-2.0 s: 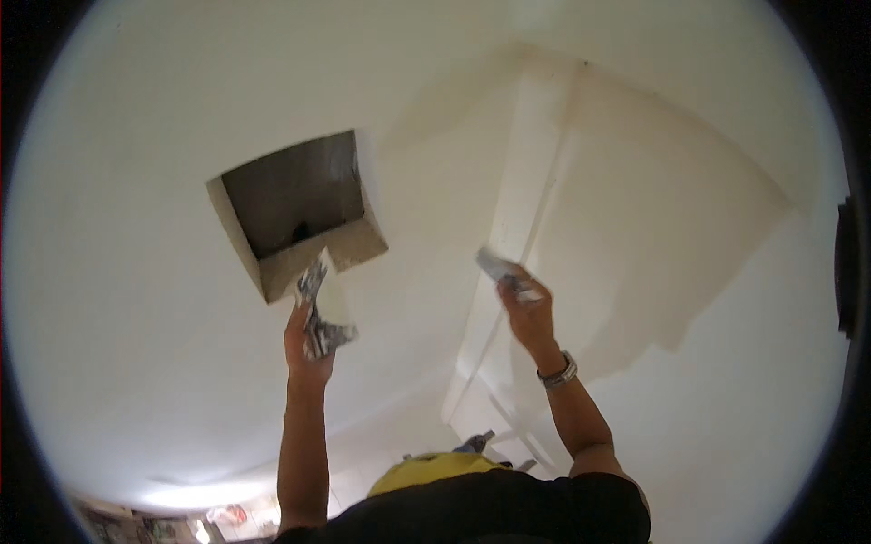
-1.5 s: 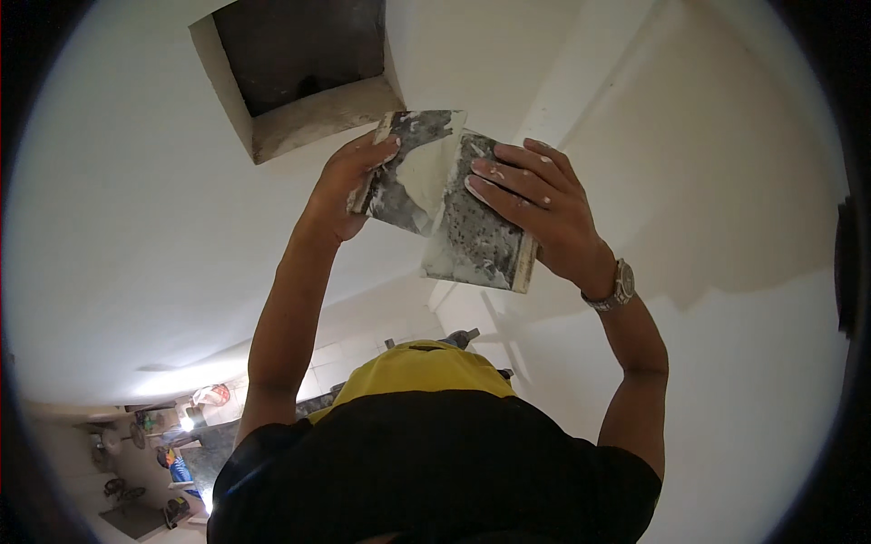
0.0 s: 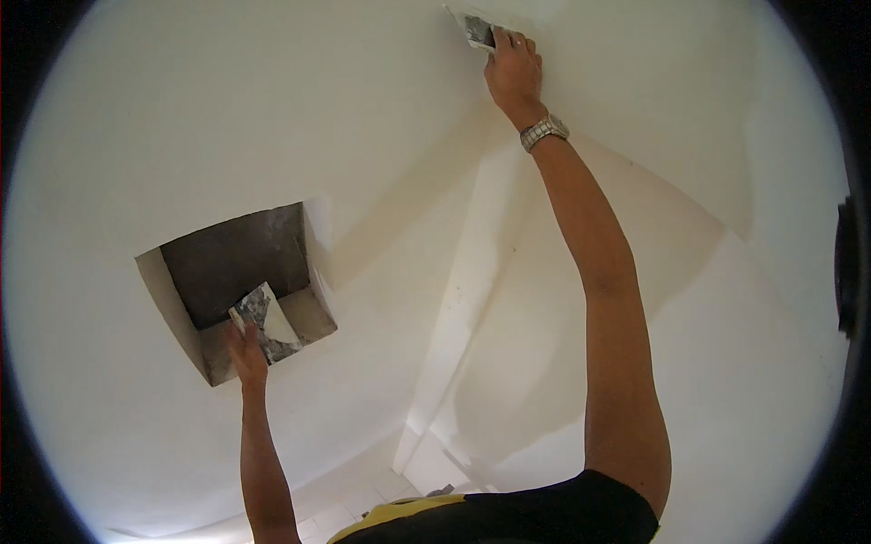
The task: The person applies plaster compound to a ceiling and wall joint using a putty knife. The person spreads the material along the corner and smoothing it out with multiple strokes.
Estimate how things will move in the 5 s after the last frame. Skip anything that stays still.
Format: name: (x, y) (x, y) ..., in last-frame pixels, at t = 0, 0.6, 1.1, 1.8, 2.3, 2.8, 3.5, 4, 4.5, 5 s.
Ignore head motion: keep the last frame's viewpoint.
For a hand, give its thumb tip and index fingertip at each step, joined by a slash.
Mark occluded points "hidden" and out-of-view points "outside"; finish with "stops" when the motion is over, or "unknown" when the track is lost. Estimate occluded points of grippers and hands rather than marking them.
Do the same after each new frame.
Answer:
plaster-smeared metal putty knife: (478, 31) (469, 24) (453, 66) (470, 23) (459, 61) (476, 32) (507, 66) (512, 63) (511, 61) (502, 42)
left hand: (237, 326)/(240, 325) (248, 324)/(249, 322) (250, 322)/(251, 316) (251, 325)/(247, 314) (256, 322)/(259, 326) (254, 324)/(255, 325) (253, 324)/(254, 322) (252, 320)/(254, 316) stops
right hand: (489, 50)/(494, 28) (481, 49)/(484, 23) (472, 83)/(473, 56) (485, 47)/(490, 26) (476, 85)/(480, 56) (489, 57)/(494, 35) (500, 74)/(511, 81) (506, 67)/(516, 74) (502, 61)/(512, 71) (483, 61)/(495, 63)

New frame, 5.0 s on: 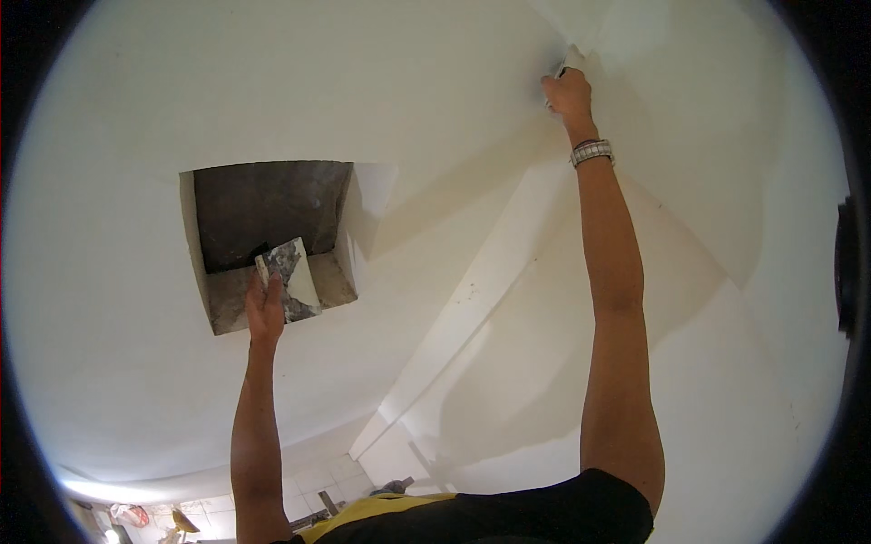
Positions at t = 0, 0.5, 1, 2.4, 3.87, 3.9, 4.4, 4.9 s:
plaster-smeared metal putty knife: (566, 68) (485, 67) (546, 25) (544, 51) (505, 94) (515, 85) (459, 43) (506, 96)
left hand: (272, 274)/(271, 269) (273, 276)/(274, 270) (271, 278)/(270, 276) (268, 277)/(268, 281) (258, 282)/(255, 279) (257, 282)/(254, 279) (263, 276)/(260, 266) (265, 277)/(262, 272)
right hand: (546, 80)/(554, 84) (484, 94)/(497, 80) (557, 41)/(559, 31) (548, 71)/(553, 50) (495, 121)/(509, 103) (499, 114)/(513, 99) (439, 86)/(464, 65) (492, 118)/(508, 104)

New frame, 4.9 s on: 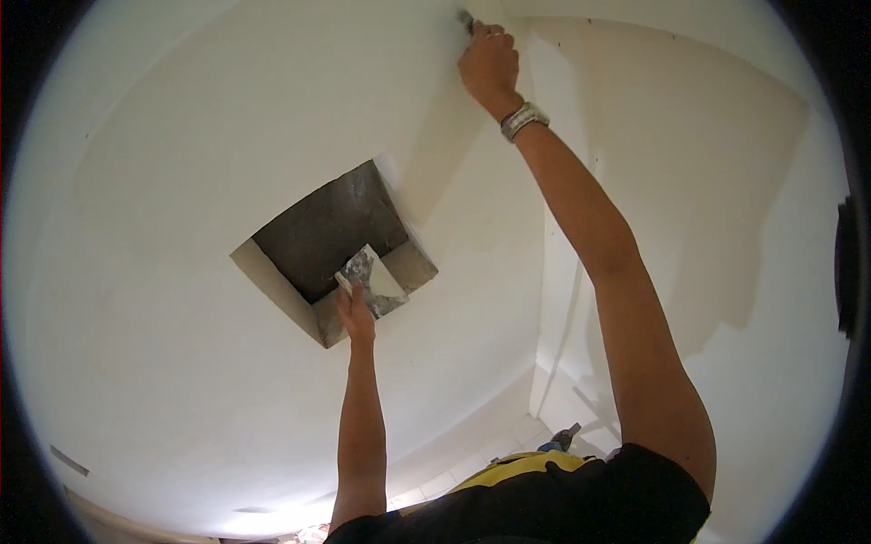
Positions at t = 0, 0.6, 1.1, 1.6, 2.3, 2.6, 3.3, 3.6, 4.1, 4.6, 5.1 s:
plaster-smeared metal putty knife: (372, 282) (371, 284) (373, 283) (368, 285) (371, 284) (368, 285) (369, 285) (440, 384) (445, 386) (389, 374) (429, 412)
plaster-smeared metal putty knife: (468, 23) outside outside (361, 30) outside (326, 77) (429, 181) (455, 364) (495, 364) (506, 361) (474, 397)
left hand: (355, 286)/(355, 282) (356, 284)/(357, 284) (353, 287)/(354, 285) (352, 286)/(352, 280) (355, 284)/(358, 285) (354, 287)/(357, 284) (358, 295)/(358, 290) (443, 370)/(446, 359) (422, 386)/(433, 369) (374, 382)/(376, 367) (421, 428)/(418, 410)
right hand: (471, 51)/(477, 28) outside outside (397, 40)/(369, 17) outside (369, 66)/(337, 49) (466, 194)/(436, 169) (486, 366)/(447, 352) (496, 356)/(489, 360) (527, 360)/(521, 354) (496, 381)/(483, 375)

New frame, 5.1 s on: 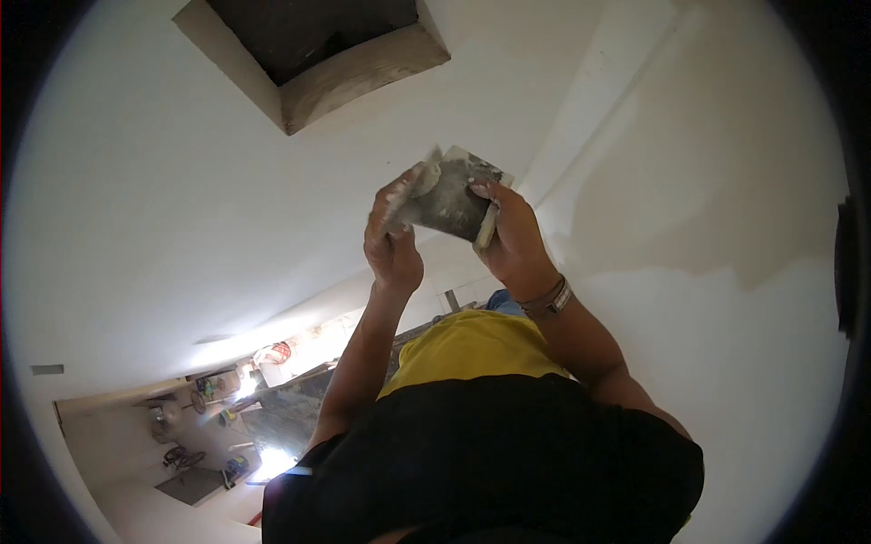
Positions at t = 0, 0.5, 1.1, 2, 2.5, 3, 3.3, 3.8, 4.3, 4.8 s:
plaster-smeared metal putty knife: (406, 200) (398, 216) (430, 208) (420, 177) (441, 168) (452, 163) (455, 166) (457, 168) (466, 163) (482, 130)
plaster-smeared metal putty knife: (456, 196) (509, 183) (529, 179) (482, 237) (428, 220) hidden hidden hidden hidden hidden
left hand: (393, 218)/(394, 195) (394, 245)/(400, 231) (432, 252)/(399, 206) (408, 219)/(403, 202) (423, 227)/(443, 233) (377, 160)/(393, 139) (387, 181)/(404, 163) (373, 141)/(400, 119) (296, 198)/(317, 187) unknown
right hand: (485, 183)/(471, 174) (534, 211)/(534, 167) (534, 215)/(509, 173) (494, 245)/(491, 216) (483, 164)/(469, 175) (491, 145)/(470, 143) (492, 150)/(474, 147) (490, 146)/(470, 145) (498, 137)/(479, 139) (494, 113)/(495, 117)

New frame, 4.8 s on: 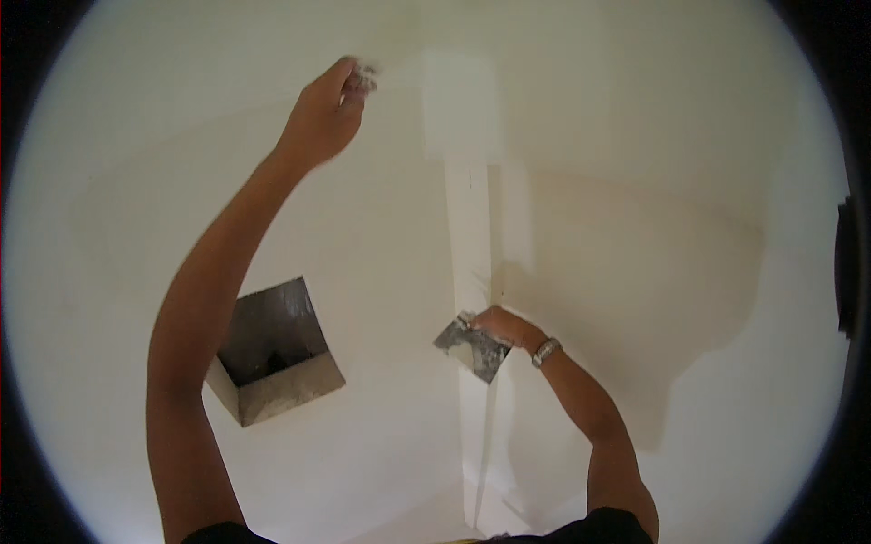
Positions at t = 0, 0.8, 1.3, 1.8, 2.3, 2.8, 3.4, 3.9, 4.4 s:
left hand: (364, 90)/(369, 76) outside outside outside outside outside (364, 7)/outside outside outside
right hand: (477, 326)/(478, 333) (483, 332)/(488, 339) (477, 335)/(484, 350) stops

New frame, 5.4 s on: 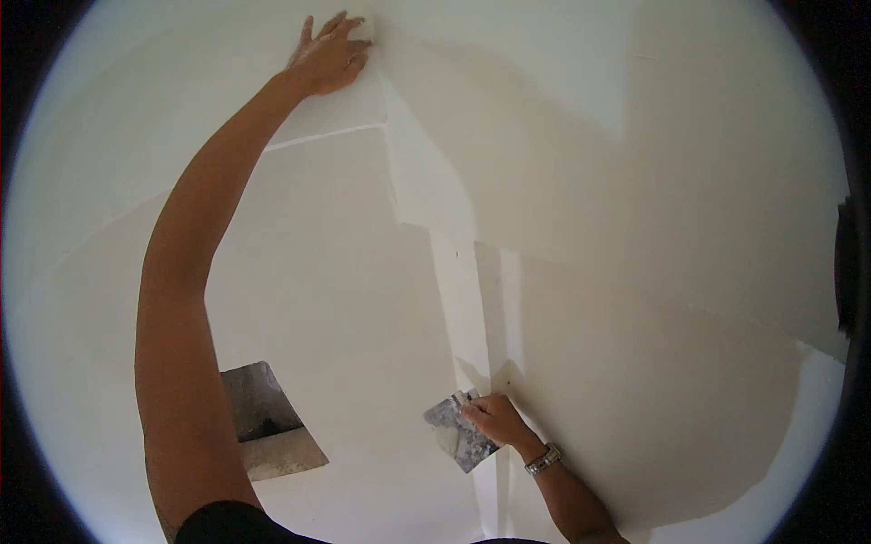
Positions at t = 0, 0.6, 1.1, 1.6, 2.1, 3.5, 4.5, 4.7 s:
plaster-smeared metal putty knife: (463, 430) (458, 433) (459, 432) (460, 430) (461, 431) (467, 428) (415, 517) (408, 521)
left hand: (357, 50)/(360, 34) (337, 330)/(341, 318) (336, 102)/(321, 96) (352, 3)/outside (360, 14)/(358, 1) (373, 368)/(381, 328) (321, 541)/(324, 526) (325, 540)/(331, 523)
right hand: (463, 411)/(482, 422) (464, 410)/(481, 422) (462, 409)/(481, 420) (462, 411)/(478, 423) (463, 412)/(479, 425) (470, 406)/(486, 417) (431, 489)/(421, 490) (420, 494)/(408, 496)

